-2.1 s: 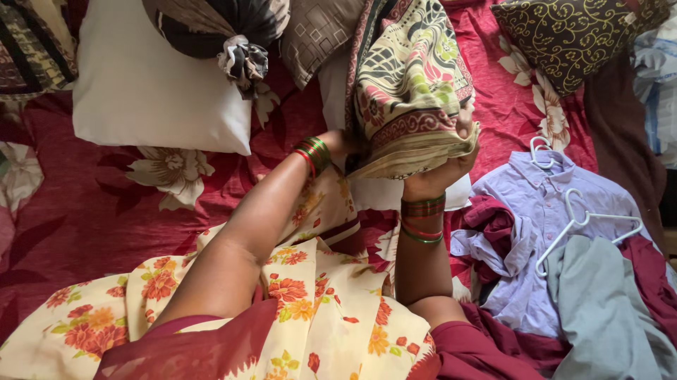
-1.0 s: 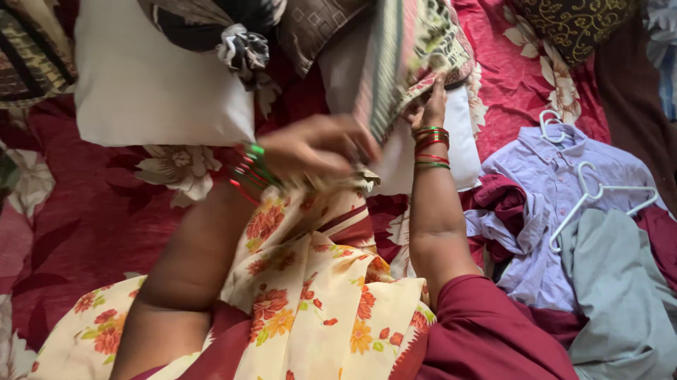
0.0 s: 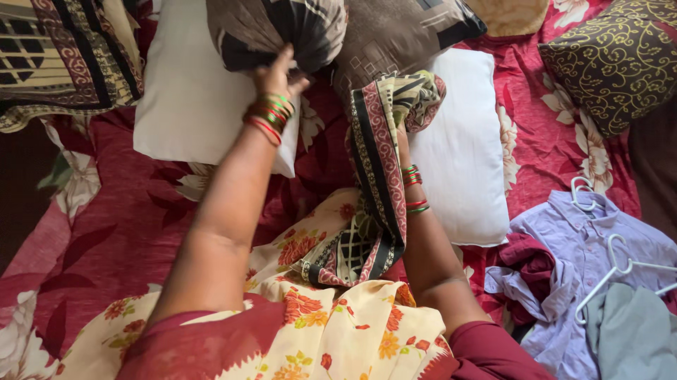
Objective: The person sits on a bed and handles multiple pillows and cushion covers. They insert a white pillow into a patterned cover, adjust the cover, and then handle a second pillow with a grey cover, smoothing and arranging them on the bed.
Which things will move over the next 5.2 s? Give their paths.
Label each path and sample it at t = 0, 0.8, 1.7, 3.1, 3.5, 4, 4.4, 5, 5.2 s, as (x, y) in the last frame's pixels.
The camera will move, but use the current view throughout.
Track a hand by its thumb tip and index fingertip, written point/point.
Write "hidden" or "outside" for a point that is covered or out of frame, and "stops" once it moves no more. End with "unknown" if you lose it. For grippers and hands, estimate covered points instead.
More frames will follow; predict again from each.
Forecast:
cream floral patterned pillow cover: (383, 169) (309, 106) (353, 98) (348, 71) (347, 84) (357, 91) stops
white pillow: (455, 148) (455, 148) (455, 148) (455, 148) (458, 131) (511, 136) (488, 198) (480, 188) (511, 170)
black and grey bolster with tied end: (277, 30) (180, 43) stops
left hand: (286, 45)/(285, 53) (272, 94)/(275, 73) (317, 92)/(279, 57) (289, 110)/(278, 97) (357, 125)/(353, 105) (429, 163)/(419, 161) (418, 149)/(376, 130) (418, 153)/(401, 132) (436, 169)/(421, 137)
right hand: (380, 114)/(370, 109) (303, 130)/(308, 94) (393, 44)/(408, 21) (389, 162)/(387, 137) (405, 162)/(400, 139) (491, 138)/(494, 128) (445, 218)/(443, 207) (506, 145)/(511, 149) (521, 143)/(522, 141)

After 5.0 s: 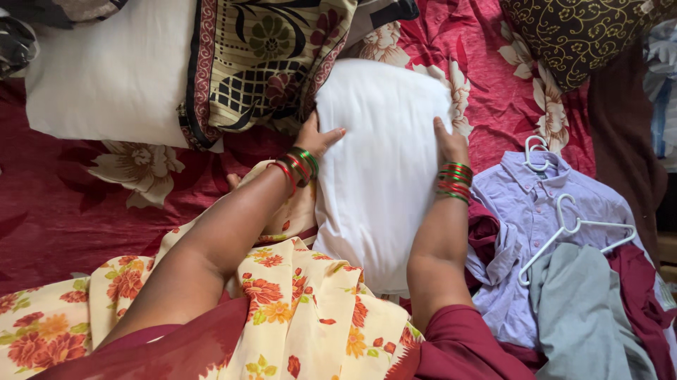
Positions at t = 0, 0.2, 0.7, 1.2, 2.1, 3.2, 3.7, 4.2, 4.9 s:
cream floral patterned pillow cover: (267, 61) (267, 61) (267, 61) (258, 20) (233, 10) (233, 40) (237, 39) (242, 37) (248, 24)
white pillow: (379, 169) (390, 151) (365, 144) (294, 151) (191, 177) (90, 209) (153, 185) (188, 177) (223, 167)
left hand: (343, 130)/(329, 108) (358, 147)/(342, 114) (350, 142)/(348, 110) (243, 129)/(251, 106) (112, 4)/(109, 8) (209, 15)/(202, 17) unknown
right hand: (438, 119)/(445, 123) (445, 118)/(450, 114) (431, 110)/(441, 99) (399, 107)/(405, 91) (321, 90)/(316, 67) (271, 98)/(272, 93) (258, 79)/(262, 60) (269, 64)/(260, 61) (304, 52)/(299, 59)

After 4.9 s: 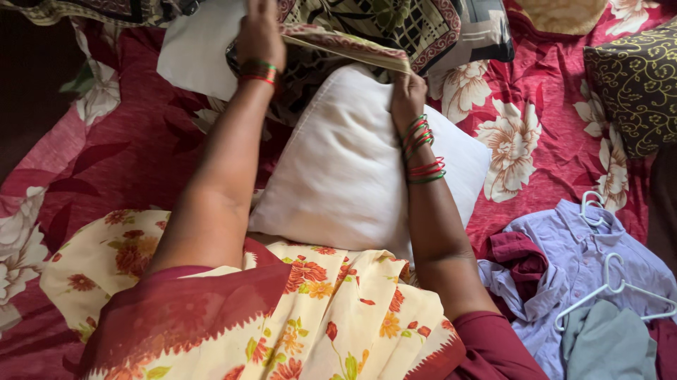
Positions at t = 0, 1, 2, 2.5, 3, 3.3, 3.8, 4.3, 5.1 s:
cream floral patterned pillow cover: (360, 32) (351, 39) (355, 60) (377, 47) (352, 49) (351, 45) (348, 37) (355, 21) (359, 7)
white pillow: (360, 169) (391, 149) (395, 176) (396, 155) (410, 162) (387, 153) (382, 144) (368, 147) (358, 143)
left hand: (269, 21)/(275, 2) (279, 106)/(286, 103) (302, 56)/(300, 52) (338, 49)/(333, 64) (332, 103)/(335, 95) (328, 141)/(308, 118) (314, 154)/(314, 148) (311, 92)/(298, 70) (297, 41)/(297, 39)
right hand: (402, 68)/(392, 73) (331, 214)/(316, 151) (447, 195)/(431, 189) (387, 111)/(376, 85) (314, 104)/(319, 78) (329, 115)/(323, 102) (406, 104)/(406, 104) (391, 101)/(398, 110) (372, 85)/(380, 79)

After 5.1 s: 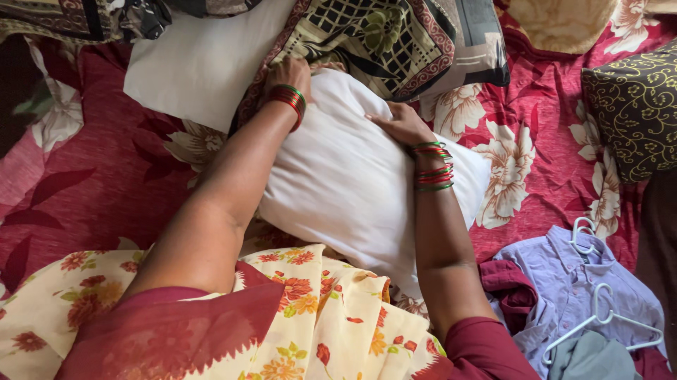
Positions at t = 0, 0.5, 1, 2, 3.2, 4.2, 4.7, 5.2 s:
cream floral patterned pillow cover: (360, 42) (382, 41) (362, 80) (390, 65) (384, 88) (342, 86) (319, 57) (353, 103)
white pillow: (354, 174) (368, 177) (385, 197) (417, 175) (403, 191) (404, 196) (437, 189) (400, 206)
left hand: (298, 72)/(297, 70) (354, 45)/(351, 43) (411, 126)/(416, 115) (334, 91)/(343, 65) (356, 157)/(358, 142) (400, 97)/(427, 70) (386, 63)/(383, 55) (400, 169)/(401, 151)
right hand: (370, 119)/(378, 112) (350, 110)/(349, 93) (429, 109)/(425, 103) (344, 153)/(357, 110) (452, 137)/(446, 127) (411, 132)/(434, 116) (332, 155)/(357, 113) (395, 127)/(408, 114)

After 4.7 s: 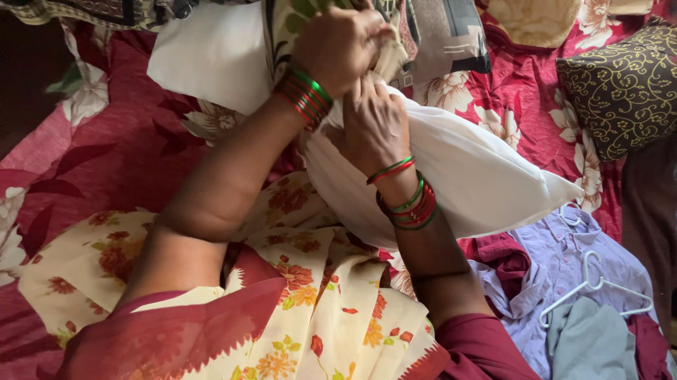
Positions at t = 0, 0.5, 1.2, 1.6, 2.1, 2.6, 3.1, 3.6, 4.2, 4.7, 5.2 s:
cream floral patterned pillow cover: (317, 26) (350, 80) (349, 84) (350, 72) (404, 47) (363, 48) (364, 62) (312, 66) (318, 65) (285, 62) (295, 79)
white pillow: (434, 164) (396, 188) (380, 189) (400, 166) (395, 154) (387, 162) (360, 205) (372, 175) (377, 173) (357, 170) (344, 214)
left hand: (385, 33)/(382, 26) (397, 147)/(398, 129) (314, 141)/(288, 116) (313, 126)/(317, 113) (382, 96)/(365, 54) (320, 90)/(322, 89) (390, 180)/(365, 171) (319, 156)/(308, 142) (319, 145)/(307, 135) (350, 90)/(360, 64) (427, 146)/(443, 138)
right hand: (330, 129)/(355, 86) (392, 108)/(405, 95) (367, 148)/(382, 137) (340, 142)/(348, 126) (421, 57)/(429, 45) (343, 100)/(354, 87) (368, 82)/(372, 69) (336, 129)/(331, 123) (410, 114)/(413, 124) (374, 107)/(398, 99) (330, 163)/(351, 142)

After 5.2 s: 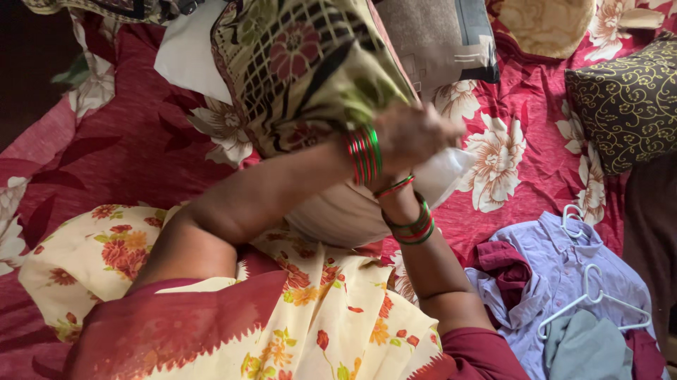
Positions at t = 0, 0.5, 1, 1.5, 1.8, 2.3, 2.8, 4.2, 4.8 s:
cream floral patterned pillow cover: (312, 69) (362, 52) (436, 23) (393, 39) (393, 46) (397, 49) (404, 46) (399, 46) (411, 27)
white pillow: (354, 206) (363, 195) (383, 122) (354, 120) (349, 124) (383, 137) (394, 137) (375, 125) (397, 98)
left hand: (442, 138)/(457, 132) (409, 154)/(424, 123) (344, 69)/(351, 61) (308, 92)/(312, 84) (311, 108)/(302, 104) (323, 120)/(311, 118) (331, 97)/(329, 104) (336, 46)/(336, 41) (333, 68)/(324, 95)
right hand: (342, 155)/(363, 135) (411, 112)/(420, 101) (418, 103)/(425, 95) (372, 120)/(391, 110) (343, 127)/(354, 102) (334, 122)/(330, 85) (332, 122)/(346, 74) (346, 131)/(342, 88) (341, 68)/(346, 58)

